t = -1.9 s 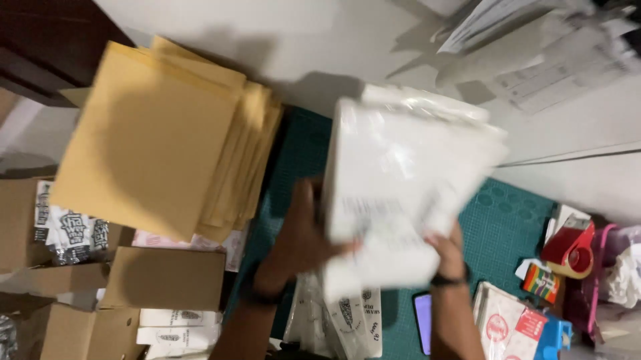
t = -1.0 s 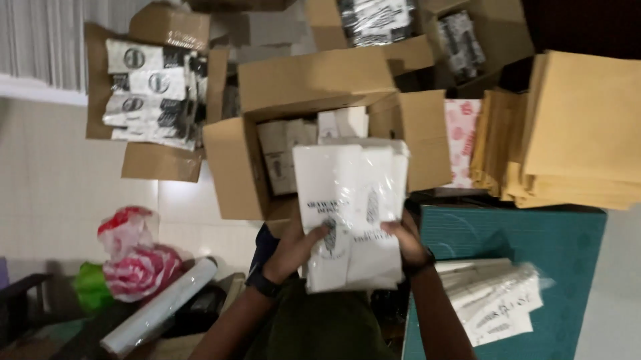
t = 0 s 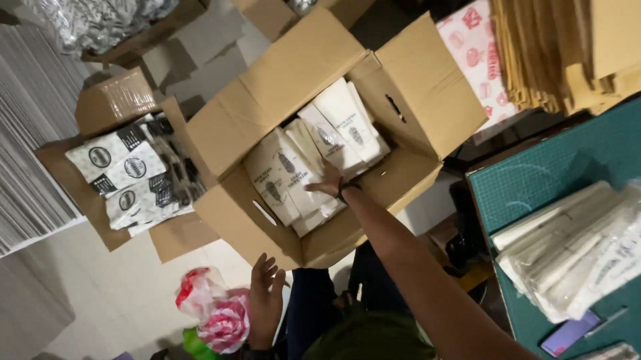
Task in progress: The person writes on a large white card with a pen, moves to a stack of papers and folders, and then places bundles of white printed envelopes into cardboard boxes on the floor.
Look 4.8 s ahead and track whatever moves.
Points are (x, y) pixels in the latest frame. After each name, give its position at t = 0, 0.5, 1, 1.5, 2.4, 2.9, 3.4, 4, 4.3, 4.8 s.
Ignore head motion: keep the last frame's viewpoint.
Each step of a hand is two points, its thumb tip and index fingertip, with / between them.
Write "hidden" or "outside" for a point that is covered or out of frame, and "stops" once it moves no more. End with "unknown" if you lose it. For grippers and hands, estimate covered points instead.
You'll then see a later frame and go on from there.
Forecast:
bundle of white envelopes with handwritten 78 marking: (571, 250) (571, 250) (571, 250) (571, 250) (564, 241) (500, 230) (438, 213) (361, 159) (344, 130) (344, 130)
left hand: (280, 272)/(266, 255) (288, 286)/(271, 273) (302, 244)/(271, 234) (294, 262)/(264, 249) (626, 273)/(602, 214) (581, 270)/(539, 227) (506, 251)/(475, 226) (436, 194)/(356, 195) (352, 229)/(316, 221) (327, 261)/(303, 255)
right hand: (304, 188)/(323, 157) (305, 179)/(312, 160) (311, 181)/(307, 162) (318, 182)/(331, 152) outside/(606, 258) (611, 270)/(591, 249) (547, 245)/(540, 214) (401, 201)/(414, 127) (433, 160)/(459, 133) (418, 213)/(435, 198)

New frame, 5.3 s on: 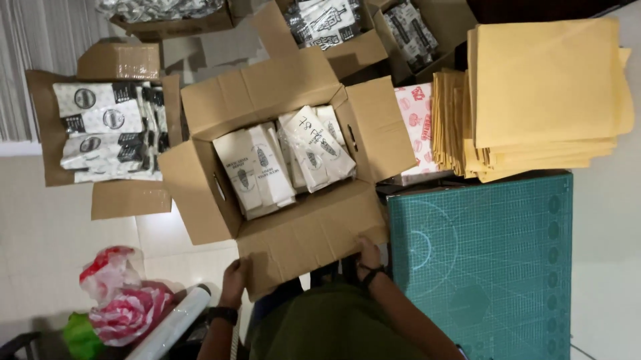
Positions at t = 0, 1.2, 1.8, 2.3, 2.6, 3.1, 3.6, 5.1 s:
large brown cardboard box with flaps: (287, 170) (274, 150) (280, 142) (270, 144) (273, 143) (276, 143) (286, 144) outside
left hand: (248, 257)/(254, 262) (222, 238)/(219, 233) (251, 217)/(218, 194) (248, 213)/(216, 191) (252, 210)/(211, 197) (208, 166)/(208, 172) (189, 165)/(212, 177) outside
right hand: (361, 247)/(354, 236) (340, 176)/(381, 181) (391, 169)/(409, 183) (327, 197)/(341, 173) (342, 178)/(343, 169) (334, 126)/(336, 131) (343, 127)/(341, 123) outside

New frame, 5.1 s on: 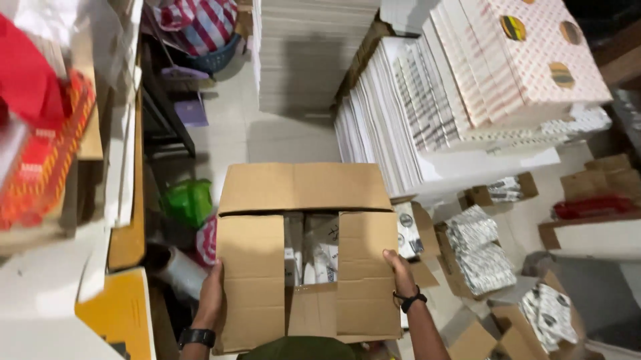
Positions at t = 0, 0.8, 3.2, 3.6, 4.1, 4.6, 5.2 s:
large brown cardboard box with flaps: (309, 255) (311, 108) (320, 126) stops
left hand: (218, 260)/(230, 261) (264, 88)/(263, 102) (299, 162)/(291, 164) (325, 178)/(319, 178) (292, 183)/(284, 186) (292, 202)/(282, 204) (301, 269)/(295, 260)
right hand: (385, 251)/(384, 260) (363, 95)/(367, 106) (356, 262)/(349, 268) (333, 310)/(326, 314) (274, 305)/(266, 312) (241, 333)/(235, 329) outside

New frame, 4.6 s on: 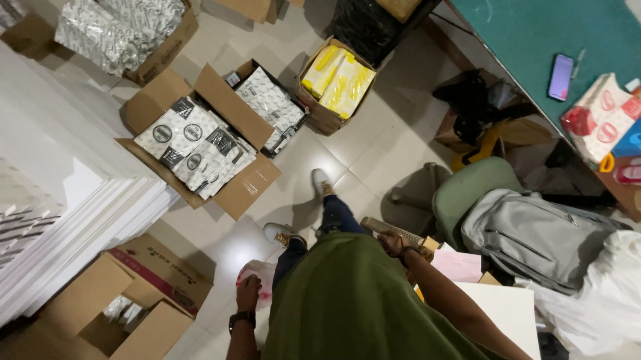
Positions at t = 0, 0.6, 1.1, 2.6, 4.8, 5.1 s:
left hand: (255, 276)/(262, 279) (305, 223)/(299, 228) (328, 224)/(327, 230) (317, 145)/(318, 153) (332, 160)/(328, 165) (335, 158)/(332, 164)
right hand: (376, 233)/(377, 239) (421, 193)/(419, 194) (423, 159)/(418, 162) (436, 137)/(437, 146) (441, 166)/(435, 169) (448, 165)/(442, 167)

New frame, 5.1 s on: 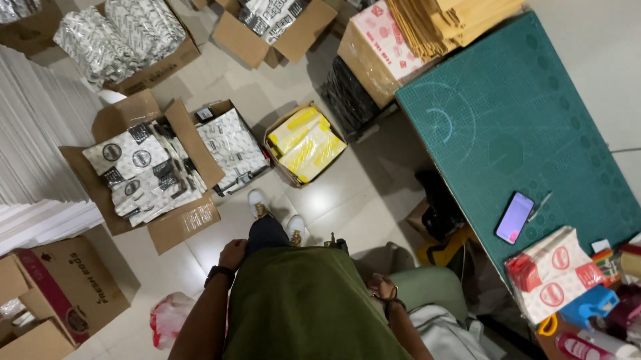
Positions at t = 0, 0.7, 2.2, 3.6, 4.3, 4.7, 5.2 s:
small cardboard box of yellow-and-white packets: (306, 144) (306, 144) (306, 144) (306, 139) (318, 102) (441, 16) (553, 68)
left hand: (247, 239)/(248, 241) (244, 245)/(238, 247) (247, 177)/(248, 188) (285, 172)/(280, 181) unknown
right hand: (375, 274)/(372, 273) (374, 275)/(372, 274) (402, 234)/(406, 231) (340, 132)/(344, 137) (377, 129)/(390, 137) (502, 103)/(524, 124) (559, 133)/(560, 153)

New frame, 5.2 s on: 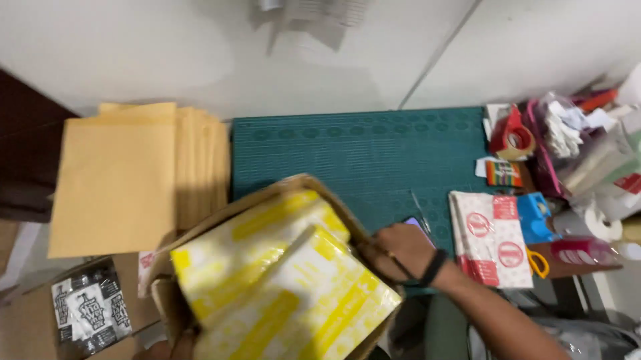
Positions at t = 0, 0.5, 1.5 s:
small cardboard box of yellow-and-white packets: (280, 280) (270, 293) (274, 297)
right hand: (362, 253)/(385, 258) (330, 272)/(341, 245) (287, 208)/(297, 186)

